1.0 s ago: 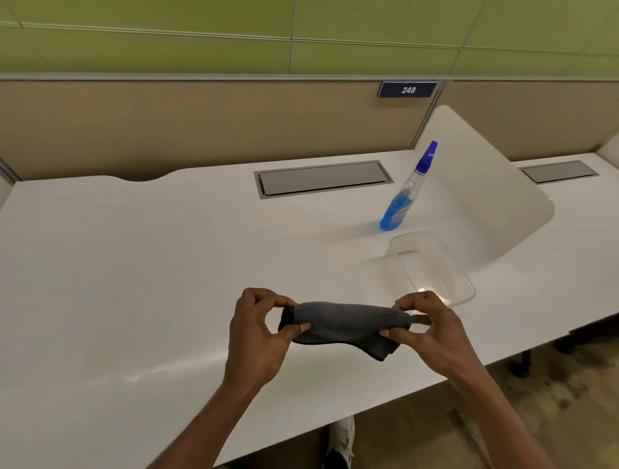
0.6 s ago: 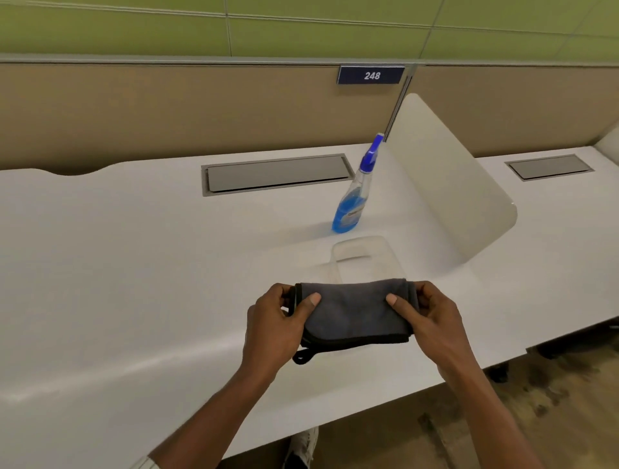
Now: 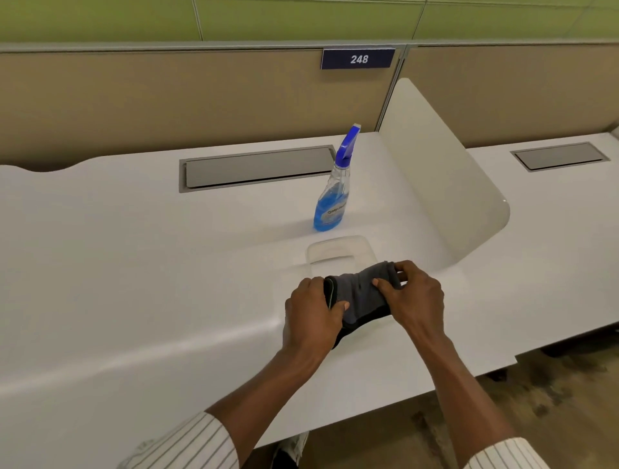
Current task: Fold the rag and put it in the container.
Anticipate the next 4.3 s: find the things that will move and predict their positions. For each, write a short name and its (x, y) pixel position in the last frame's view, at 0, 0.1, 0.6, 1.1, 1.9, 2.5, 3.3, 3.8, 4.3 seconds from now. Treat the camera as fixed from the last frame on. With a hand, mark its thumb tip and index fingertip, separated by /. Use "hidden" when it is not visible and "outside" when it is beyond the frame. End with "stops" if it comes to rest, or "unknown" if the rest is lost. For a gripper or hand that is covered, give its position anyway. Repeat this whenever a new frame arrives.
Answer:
dark gray rag: (361, 297) (358, 300) (353, 304) (353, 309) stops
blue spray bottle: (335, 191) (335, 191) (335, 191) (335, 191) (335, 191) (336, 189) (354, 236) (348, 249) (348, 249)
left hand: (342, 296)/(325, 286) (341, 293)/(325, 285) (332, 300)/(324, 285) (336, 301)/(326, 283) (337, 320)/(314, 295) (336, 317)/(315, 294) (340, 314)/(312, 288) stops
right hand: (377, 277)/(392, 269) (373, 280)/(388, 273) (371, 290)/(379, 278) (375, 295)/(380, 288) (356, 221)/(370, 216) (330, 172)/(347, 164) (343, 229)/(368, 212) (337, 244)/(359, 230) (334, 248)/(367, 228)

